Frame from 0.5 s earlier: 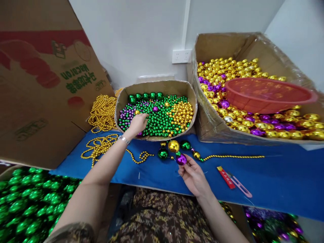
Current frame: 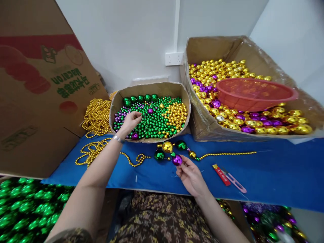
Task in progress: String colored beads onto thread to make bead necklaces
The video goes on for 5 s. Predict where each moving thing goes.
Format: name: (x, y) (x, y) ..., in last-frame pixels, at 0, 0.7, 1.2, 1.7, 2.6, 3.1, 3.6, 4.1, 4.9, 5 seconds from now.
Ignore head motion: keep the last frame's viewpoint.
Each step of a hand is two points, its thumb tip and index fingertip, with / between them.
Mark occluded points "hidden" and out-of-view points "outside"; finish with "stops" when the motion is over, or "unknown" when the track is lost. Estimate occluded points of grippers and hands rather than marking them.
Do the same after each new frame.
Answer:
long beading needle: (172, 153) (171, 152) (171, 160) (172, 141) (175, 139) (173, 134) (170, 153) (168, 151) (174, 155) (172, 152)
medium gold bead: (168, 147) (165, 146) (169, 158) (173, 150) (172, 167) stops
small purple bead: hidden (157, 137) (166, 154) hidden hidden hidden hidden hidden hidden hidden
large green bead: hidden hidden hidden hidden hidden (156, 114) (156, 133) (157, 134) (166, 146) (171, 151)
left hand: (142, 119)/(145, 117) (156, 136)/(157, 133) (167, 150)/(166, 150) (167, 133)/(167, 132) (161, 99)/(158, 92) (153, 110)/(157, 110) (153, 130)/(154, 129) (156, 132)/(154, 131) (171, 152)/(163, 141) (169, 150)/(164, 138)
right hand: (181, 163)/(180, 156) (182, 162)/(180, 156) (181, 166)/(176, 160) (176, 147)/(170, 146) (183, 148)/(177, 151) (182, 149)/(177, 148) (180, 162)/(176, 162) (180, 164)/(175, 164) (180, 162)/(176, 161) (182, 162)/(178, 161)

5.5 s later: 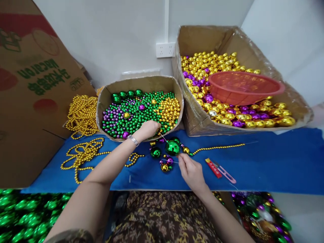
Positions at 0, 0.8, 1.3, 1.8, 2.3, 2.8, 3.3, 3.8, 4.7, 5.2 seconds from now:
bead necklace strand: (155, 153) (155, 153) (155, 153) (155, 153) (155, 153) (156, 153) (147, 153) (141, 160) stops
long beading needle: (167, 141) (166, 143) (175, 158) (173, 155) (184, 140) (323, 157) (311, 164) (167, 150) (165, 151) (160, 156)
medium gold bead: (165, 167) (165, 167) (165, 167) (165, 167) (167, 164) (169, 162) (152, 162) stops
small purple bead: hidden hidden hidden hidden hidden (174, 161) (159, 162) stops
large green bead: (173, 146) (172, 149) (176, 159) (172, 165) (173, 164) (183, 163) (167, 162) stops
small gold bead: hidden (155, 131) (171, 152) (176, 154) (184, 156) (194, 158) (176, 162) hidden hidden hidden
medium purple bead: (126, 135) (126, 135) (126, 135) (126, 135) (126, 135) (126, 135) (126, 135) (126, 135) (145, 139) (146, 140)
left hand: (158, 130)/(159, 132) (156, 131)/(158, 130) (171, 153)/(173, 150) (174, 152)/(177, 151) (179, 181)/(184, 156) (162, 161)/(163, 161) (147, 160)/(152, 152) (133, 135)/(130, 132) (142, 136)/(145, 132) (147, 137)/(143, 134)
right hand: (180, 157)/(176, 158) (180, 159)/(176, 159) (182, 164)/(179, 165) (178, 162)/(173, 157) (186, 159)/(180, 157) (293, 160)/(282, 162) (290, 162)/(277, 158) (179, 163)/(175, 163) (177, 164)/(173, 163) (173, 167)/(169, 167)

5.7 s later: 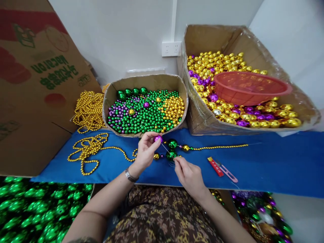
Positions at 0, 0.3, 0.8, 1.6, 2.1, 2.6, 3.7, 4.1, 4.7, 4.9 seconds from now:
long beading needle: (166, 149) (167, 150) (169, 143) (168, 143) (169, 142) (170, 141) (166, 143) (167, 143) (170, 146) (169, 146)
medium purple bead: (158, 140) (162, 143) (175, 150) (174, 150) (176, 150) (177, 150) (174, 151) (174, 150) (175, 152) (174, 154)
small green bead: hidden hidden hidden (159, 128) (158, 128) (171, 142) (167, 143) (168, 142) (169, 145) (169, 146)
medium gold bead: (131, 112) (131, 112) (131, 112) (131, 112) (131, 112) (131, 112) (155, 129) (160, 133) (164, 139) (165, 141)
left hand: (160, 138)/(156, 133) (162, 142)/(158, 131) (153, 124)/(156, 125) (157, 127)/(155, 125) (157, 126)/(158, 125) (152, 119)/(153, 117) (151, 123)/(157, 125) (157, 128)/(160, 128) (162, 137)/(162, 133) (165, 140)/(164, 135)
right hand: (177, 161)/(173, 161) (178, 160)/(174, 159) (182, 157)/(178, 156) (181, 157)/(178, 157) (182, 157)/(179, 156) (183, 156)/(179, 155) (180, 157)/(177, 157) (180, 156)/(177, 156) (179, 157)/(179, 153) (178, 155)/(179, 152)

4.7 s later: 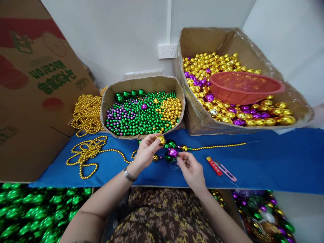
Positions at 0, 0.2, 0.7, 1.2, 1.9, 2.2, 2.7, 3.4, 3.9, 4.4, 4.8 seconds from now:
bead necklace strand: (154, 158) (154, 158) (154, 158) (154, 158) (154, 158) (154, 158) (154, 158) (147, 155) (148, 160) (140, 158) (132, 158)
long beading needle: (168, 147) (167, 147) (173, 146) (171, 147) (170, 147) (171, 149) (184, 163) (202, 142) (288, 130) outside (300, 132)
medium purple bead: (173, 153) (172, 155) (177, 152) (177, 152) (177, 153) (178, 154) (184, 172) (179, 167) (175, 163) (166, 162) (160, 161)
small green bead: (167, 146) (167, 147) (173, 146) (172, 146) (170, 147) (170, 148) hidden hidden hidden hidden (166, 161)
medium gold bead: (161, 140) (162, 142) (169, 140) (166, 141) (163, 142) (164, 143) (180, 166) (184, 164) (187, 162) (176, 163) (172, 161)
small purple bead: hidden hidden hidden (142, 115) (153, 132) (157, 136) hidden hidden (196, 162) (184, 162) (179, 161)
left hand: (159, 138)/(160, 134) (162, 141)/(162, 136) (132, 113)/(133, 112) (142, 114)/(143, 113) (152, 130)/(156, 130) (156, 134)/(159, 133) (182, 160)/(183, 160) (192, 169)/(196, 156) (173, 165)/(176, 161) (158, 160)/(167, 157) (154, 160)/(159, 155)
right hand: (178, 158)/(177, 154) (176, 156)/(177, 153) (180, 154)/(181, 150) (180, 154)/(181, 152) (181, 155)/(181, 152) (182, 156)/(182, 153) (194, 168)/(188, 162) (197, 159)/(189, 157) (262, 144)/(250, 144) (295, 141)/(285, 141) (288, 133)/(275, 133)

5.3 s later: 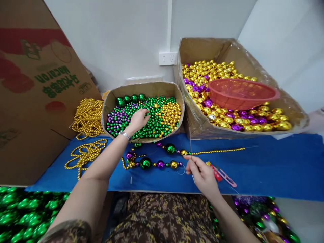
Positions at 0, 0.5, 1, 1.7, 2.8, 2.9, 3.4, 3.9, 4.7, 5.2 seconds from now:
long beading needle: (191, 144) (184, 142) (193, 141) (177, 141) (166, 142) (166, 142) (170, 149) (170, 139) (170, 139) (169, 142)
large green bead: hidden hidden hidden hidden (155, 121) (155, 121) (162, 135) (175, 145) (174, 145) (173, 147)
left hand: (150, 116)/(149, 113) (146, 118)/(147, 114) (141, 109)/(140, 107) (144, 101)/(141, 94) (151, 116)/(155, 120) (151, 117)/(156, 121) (165, 139)/(163, 131) (157, 128)/(157, 122) (163, 126)/(164, 125) (160, 130)/(163, 128)
right hand: (189, 160)/(184, 157) (186, 160)/(180, 158) (190, 157)/(185, 152) (179, 155)/(174, 153) (175, 156)/(170, 151) (176, 157)/(170, 152) (176, 157)/(170, 155) (180, 156)/(177, 159) (180, 157)/(176, 160) (179, 159)/(175, 161)

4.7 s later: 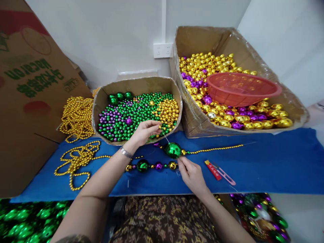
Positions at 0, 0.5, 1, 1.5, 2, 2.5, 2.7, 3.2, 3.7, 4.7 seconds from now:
long beading needle: (168, 141) (167, 144) (176, 164) (171, 155) (159, 153) (165, 150) (174, 146) (185, 143) (186, 144) (165, 159)
large green bead: (173, 150) (172, 151) (176, 164) (175, 169) (174, 170) (174, 170) (174, 170) (176, 176) (180, 182) (180, 182)
small gold bead: (160, 127) (158, 134) (171, 157) hidden hidden hidden hidden (184, 174) (184, 174) hidden
medium purple bead: (129, 121) (129, 121) (129, 121) (129, 121) (130, 122) (150, 133) (141, 131) (169, 173) (131, 138) (155, 149)
left hand: (160, 127)/(161, 126) (157, 132)/(160, 130) (172, 157)/(173, 154) (170, 156)/(172, 156) (136, 123)/(134, 119) (147, 129)/(149, 128) (140, 130)/(142, 125) (170, 171)/(173, 165) (128, 134)/(130, 131) (156, 149)/(151, 140)
right hand: (179, 160)/(175, 163) (178, 162)/(174, 164) (181, 169)/(179, 170) (177, 165)/(172, 159) (171, 165)/(166, 162) (174, 165)/(168, 161) (180, 163)/(174, 159) (191, 165)/(184, 160) (191, 163)/(184, 158) (175, 171)/(168, 167)

